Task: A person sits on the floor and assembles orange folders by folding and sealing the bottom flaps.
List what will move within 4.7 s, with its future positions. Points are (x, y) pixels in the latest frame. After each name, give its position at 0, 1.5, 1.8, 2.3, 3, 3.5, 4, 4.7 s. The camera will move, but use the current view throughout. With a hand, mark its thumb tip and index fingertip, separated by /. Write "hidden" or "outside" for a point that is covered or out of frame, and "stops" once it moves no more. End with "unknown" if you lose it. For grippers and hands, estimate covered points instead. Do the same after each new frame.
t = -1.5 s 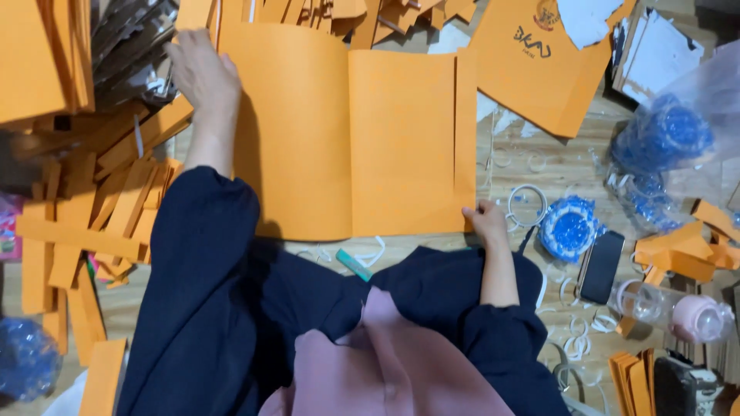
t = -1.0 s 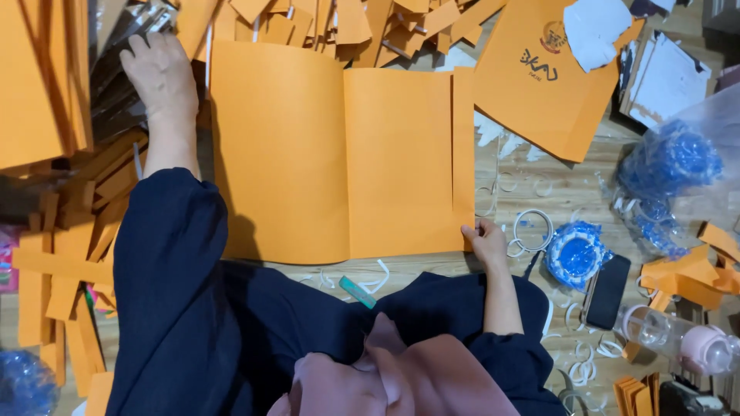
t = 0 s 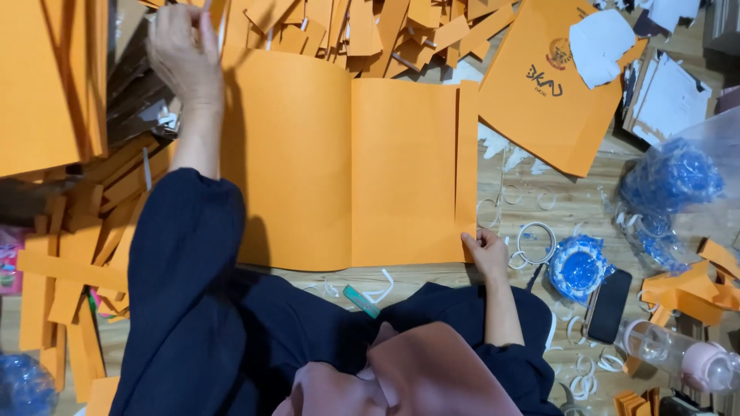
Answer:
orange paper strip: (215, 21) (385, 247) (384, 247) stops
left hand: (199, 15)/(199, 22) (352, 248)/(352, 247) (352, 251)/(354, 251) stops
right hand: (464, 234)/(476, 246) (358, 279)/(358, 279) (359, 277)/(360, 278) stops

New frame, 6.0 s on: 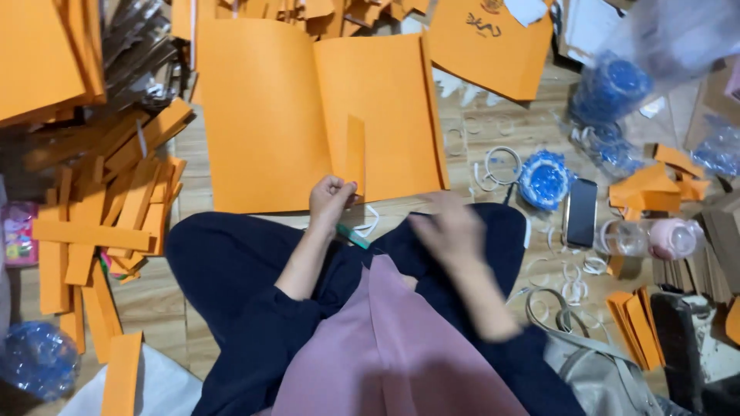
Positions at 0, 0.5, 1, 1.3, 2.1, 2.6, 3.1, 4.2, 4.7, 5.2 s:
orange paper strip: (356, 156) (404, 133) (401, 178) (396, 184) stops
left hand: (354, 187)/(347, 189) (392, 174)/(389, 172) (357, 200)/(357, 182) (362, 195)/(355, 194) (360, 200)/(354, 199) stops
right hand: (416, 218)/(426, 200) (453, 151)/(457, 148) (438, 179)/(442, 178) (433, 182)/(438, 182) (431, 184)/(435, 183) stops

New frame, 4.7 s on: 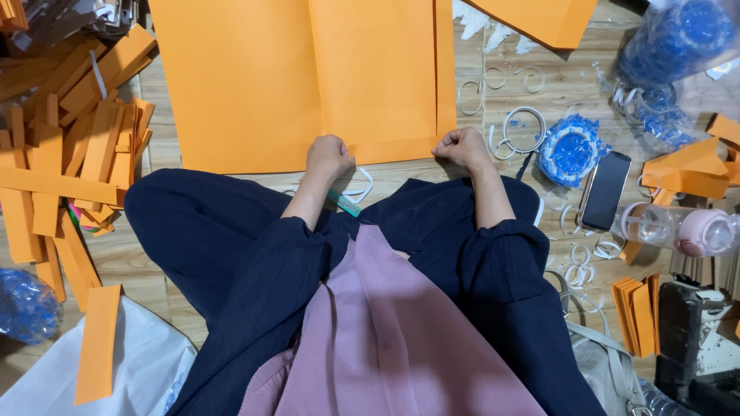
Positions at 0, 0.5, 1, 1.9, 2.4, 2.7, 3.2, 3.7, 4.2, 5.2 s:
open orange folder: (316, 79) (316, 79) (316, 79) (303, 71) (302, 78) (297, 84) (303, 78) (303, 78) (304, 78) (313, 74)
left hand: (350, 161)/(346, 161) (350, 161)/(347, 161) (350, 162)/(347, 163) (389, 179)/(402, 159) (353, 181)/(352, 174) (349, 183)/(347, 175) (365, 173)/(373, 156) (360, 171)/(361, 153) (344, 166)/(344, 165) (339, 150)/(344, 151)
right hand: (433, 151)/(437, 149) (433, 151)/(438, 150) (433, 152)/(436, 150) (433, 155)/(441, 146) (424, 172)/(421, 164) (427, 178)/(424, 166) (414, 171)/(416, 158) (412, 176)/(414, 151) (419, 174)/(426, 160) (329, 210)/(328, 203)

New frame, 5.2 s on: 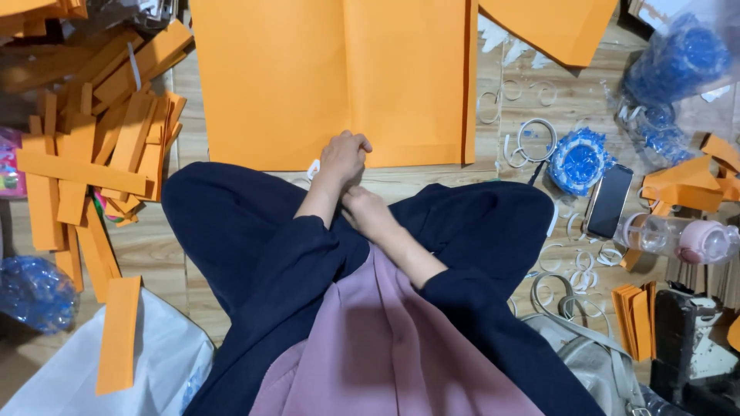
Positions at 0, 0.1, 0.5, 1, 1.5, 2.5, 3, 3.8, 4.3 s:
open orange folder: (347, 75) (347, 74) (344, 78) (342, 74) (342, 74) outside (426, 60) (429, 53) (429, 53)
orange paper strip: (414, 155) (415, 152) (410, 155) outside stops
small green cutter: (362, 192) (361, 192) (431, 158) (428, 167) (382, 210) stops
left hand: (361, 150)/(366, 151) (366, 156)/(366, 151) (367, 161)/(362, 153) (357, 154)/(345, 140) (248, 103)/(213, 99) unknown
right hand: (349, 208)/(348, 201) (363, 201)/(363, 189) (423, 172)/(433, 168) (424, 178)/(435, 172) (397, 181)/(398, 167) (596, 25)/(593, 20) (493, 117)/(497, 116) (455, 141)/(449, 163) (424, 156)/(436, 171)

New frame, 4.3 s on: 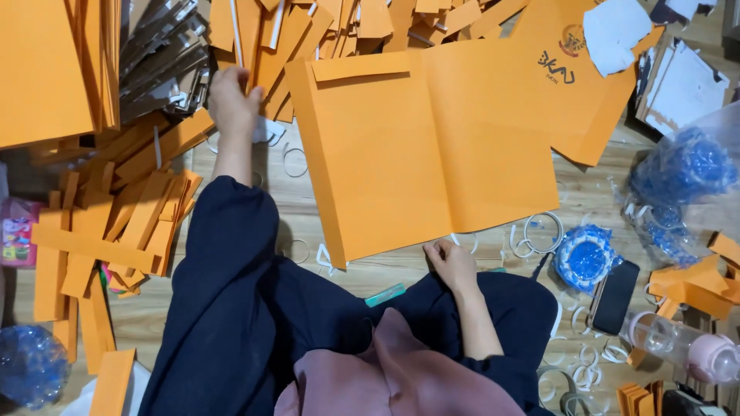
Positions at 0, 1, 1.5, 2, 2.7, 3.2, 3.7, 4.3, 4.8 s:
orange paper strip: (247, 46) (378, 249) (387, 247) (383, 242) (395, 237) (391, 237) (390, 238) (391, 237) (387, 223)
left hand: (263, 90)/(245, 74) (366, 244)/(365, 229) (368, 251)/(371, 237) (360, 243)/(361, 234) (355, 243)/(358, 232) (353, 241)/(357, 229) (353, 243)/(357, 228) (355, 244)/(358, 229) (338, 230)/(340, 214)
right hand: (427, 246)/(438, 260) (399, 251)/(396, 248) (417, 239)/(415, 240) (404, 246)/(406, 244) (364, 258)/(364, 257) (362, 259)/(361, 258) (365, 257)/(364, 258) (362, 260)/(362, 259) (523, 234)/(526, 233)

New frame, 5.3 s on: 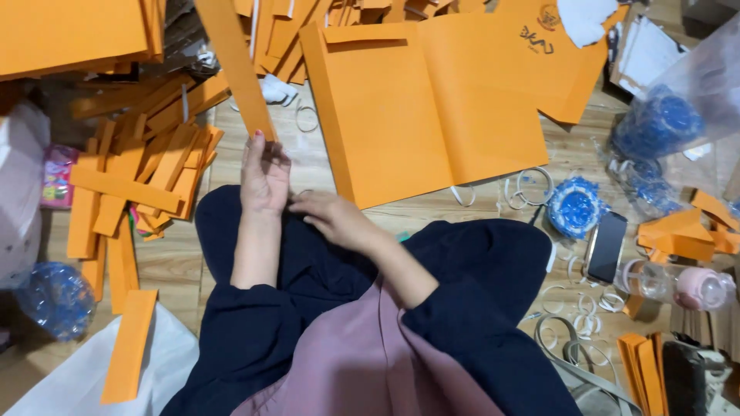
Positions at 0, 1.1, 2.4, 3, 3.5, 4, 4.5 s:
orange paper strip: (236, 67) (375, 136) (403, 190) stops
left hand: (260, 136)/(264, 134) (412, 164)/(395, 160) (362, 210)/(358, 200) (368, 201)/(356, 202) stops
right hand: (307, 217)/(291, 208) (424, 157)/(423, 155) (436, 185)/(440, 180) (438, 184)/(442, 181) (436, 185)/(441, 182) stops

